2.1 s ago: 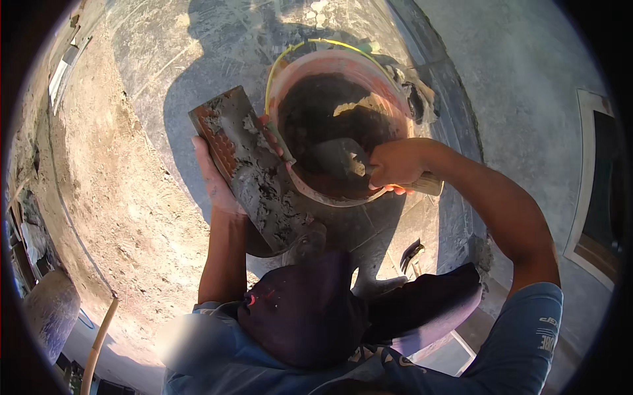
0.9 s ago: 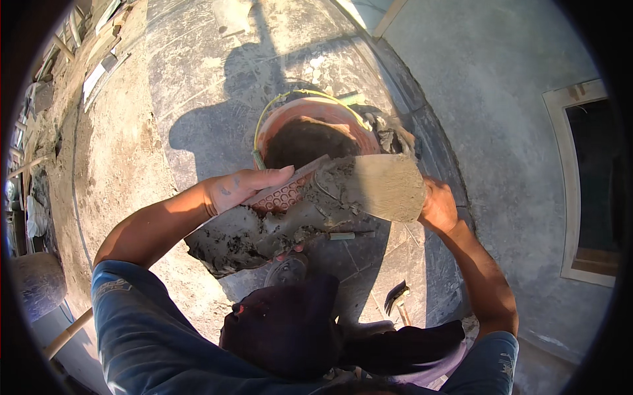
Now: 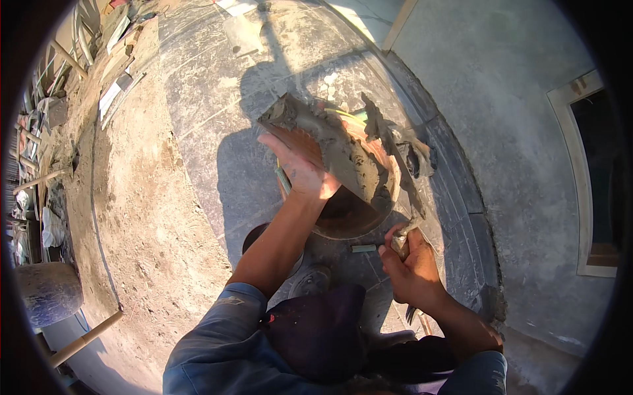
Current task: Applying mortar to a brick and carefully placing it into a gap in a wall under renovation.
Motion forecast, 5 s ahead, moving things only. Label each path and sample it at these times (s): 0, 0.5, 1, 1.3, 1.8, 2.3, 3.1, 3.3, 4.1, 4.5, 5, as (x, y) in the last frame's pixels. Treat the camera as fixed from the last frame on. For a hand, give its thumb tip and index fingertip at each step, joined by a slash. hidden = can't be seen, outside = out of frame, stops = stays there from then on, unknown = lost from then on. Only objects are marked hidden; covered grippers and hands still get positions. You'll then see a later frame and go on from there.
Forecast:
rectangular dark gray tile: (326, 153) (327, 130) (323, 146) (333, 152) (320, 127) (314, 136) (311, 141) (308, 144) (311, 147) (310, 153) (313, 159)
steel trowel with wooden handle: (404, 183) (343, 182) (369, 173) (372, 178) (364, 211) (366, 217) (379, 184) (376, 198) (425, 183) (381, 156) (414, 169)
left hand: (260, 137)/(311, 105) (251, 119)/(292, 78) (259, 118)/(308, 88) (281, 123)/(334, 108) (250, 115)/(312, 93) (257, 122)/(326, 90) (254, 131)/(309, 93) (252, 131)/(310, 96) (240, 140)/(309, 107) (257, 142)/(316, 118) (259, 151)/(298, 137)
right hand: (384, 248)/(390, 239) (359, 224)/(373, 207) (382, 206)/(386, 180) (387, 206)/(392, 179) (384, 249)/(386, 233) (392, 251)/(397, 225) (407, 232)/(416, 203) (405, 244)/(416, 218) (428, 232)/(432, 210) (375, 195)/(388, 175) (421, 230)/(408, 243)

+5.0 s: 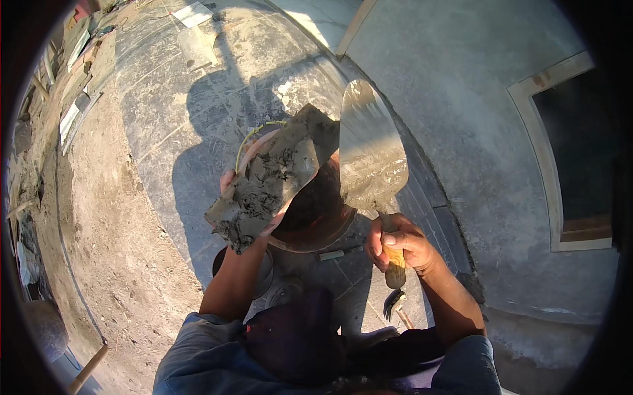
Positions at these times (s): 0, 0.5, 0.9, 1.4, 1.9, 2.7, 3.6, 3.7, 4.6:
rectangular dark gray tile: (274, 178) (260, 178) (259, 183) (249, 158) (227, 148) (236, 141) (235, 158) (243, 163) (274, 196)
steel trowel with wooden handle: (376, 178) (359, 232) (354, 201) (318, 256) (345, 228) (306, 248) (344, 223) (340, 220) (345, 183)
left hand: (219, 174)/(257, 156) (217, 172)/(243, 160) (224, 180)/(240, 169) (202, 159)/(246, 115) (178, 136)/(210, 96) (202, 133)/(244, 107) (192, 149)/(241, 120) (202, 151)/(252, 128) (236, 173)/(279, 163)
right hand: (388, 237)/(377, 251) (377, 270)/(384, 282) (375, 238)/(381, 251) (344, 279)/(352, 292) (367, 273)/(368, 285) (327, 280)/(335, 295) (364, 253)/(383, 257) (379, 248)/(401, 245) (381, 207)/(398, 202)

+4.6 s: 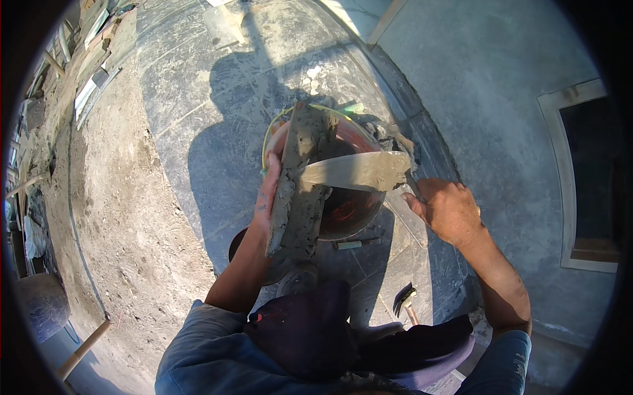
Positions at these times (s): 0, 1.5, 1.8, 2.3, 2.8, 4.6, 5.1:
rectangular dark gray tile: (303, 180) (250, 197) (312, 178) (497, 252) (500, 295) (470, 293) (471, 293)
steel trowel with wooden handle: (376, 173) (366, 182) (360, 185) (360, 185) hidden hidden hidden
left hand: (265, 153)/(310, 146) (214, 179)/(265, 167) (297, 172)/(316, 145) (469, 262)/(500, 264) (490, 302)/(494, 310) (473, 280)/(463, 274) (476, 280)/(469, 275)
right hand: (410, 201)/(427, 198) (376, 201)/(393, 194) (400, 205)/(409, 186) (505, 295)/(494, 282) (498, 323)/(487, 312) (477, 310)/(471, 306) (478, 305)/(468, 304)

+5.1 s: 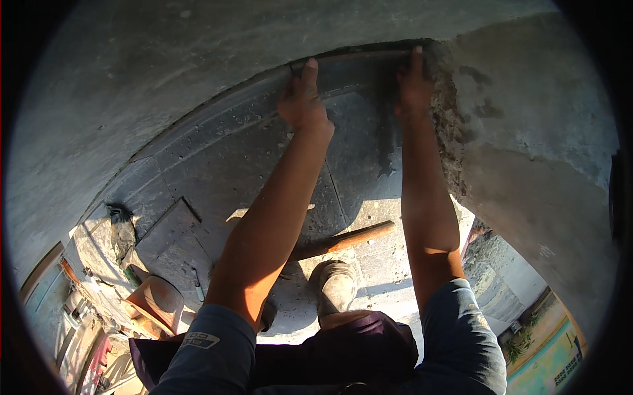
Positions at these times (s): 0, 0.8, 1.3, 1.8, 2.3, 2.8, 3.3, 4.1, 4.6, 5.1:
claw hammer with wooden handle: (334, 244) (334, 244) (334, 244) (334, 244) (327, 242) (360, 262) (448, 273) (402, 152) (397, 151) (383, 156)
left hand: (313, 62)/(306, 68) (306, 62)/(301, 72) (309, 62)/(308, 68) (306, 61)/(302, 73) (319, 130)/(318, 106) (278, 138)/(282, 110) (330, 116)/(345, 101) (365, 111)/(368, 72) (319, 76)/(321, 81) (312, 61)/(320, 77)
right hand: (416, 49)/(410, 58) (397, 50)/(404, 55) (390, 48)/(402, 53) (396, 65)/(409, 63) (276, 271)/(267, 257) (290, 281)/(278, 240) (498, 317)/(515, 292) (416, 214)/(408, 209) (406, 221)/(400, 216) (397, 223)/(394, 217)

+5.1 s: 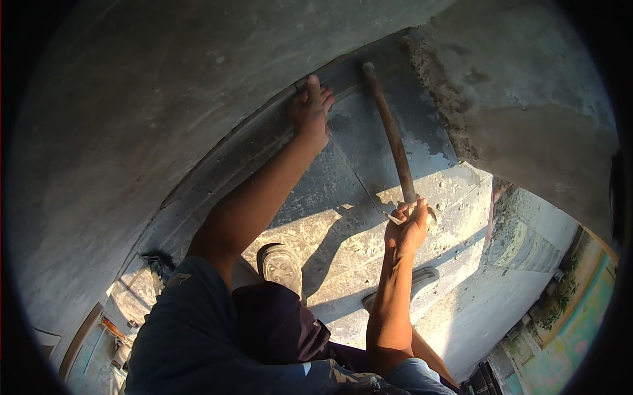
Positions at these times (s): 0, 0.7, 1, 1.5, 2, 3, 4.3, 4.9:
claw hammer with wooden handle: (396, 143) (398, 157) (386, 151) (403, 138) (406, 135) (393, 131) (376, 155) (374, 150)
left hand: (310, 75)/(319, 86) (308, 128)/(317, 107) (303, 113)/(318, 91) (310, 105)/(327, 85) (307, 104)/(331, 87) (310, 106)/(328, 85) (296, 127)/(304, 102) (293, 125)/(302, 102)
right hand: (425, 201)/(420, 196) (415, 211)/(408, 211) (401, 199)/(397, 204) (417, 193)/(412, 199) (415, 183)/(411, 191) (407, 185)/(401, 187) (390, 213)/(382, 214) (391, 207)/(387, 211)

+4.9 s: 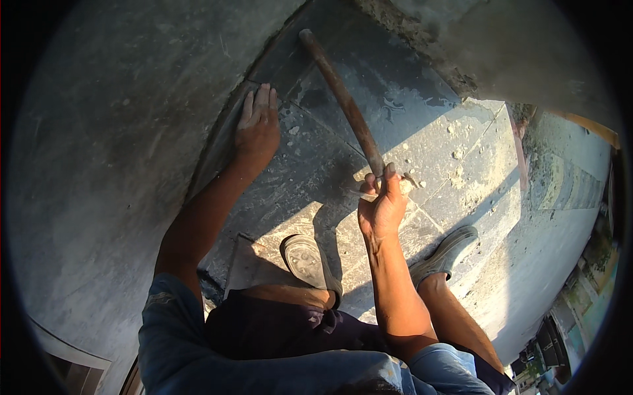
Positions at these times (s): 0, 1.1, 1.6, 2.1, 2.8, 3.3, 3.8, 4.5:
claw hammer with wooden handle: (352, 113) (385, 90) (370, 115) (346, 132) (384, 179) (366, 198) (353, 214) (366, 212)
left hand: (272, 117)/(272, 92) (275, 117)/(273, 92) (277, 118)/(274, 92) (278, 118)/(274, 92) (285, 128)/(283, 111) (292, 181)/(282, 174) (240, 304)/(222, 271) unknown
right hand: (394, 168)/(392, 174) (423, 153)/(415, 156) (417, 168)/(410, 173) (395, 179)/(391, 184) (440, 183)/(439, 186) (416, 164)/(427, 165) (414, 210)/(438, 205) unknown

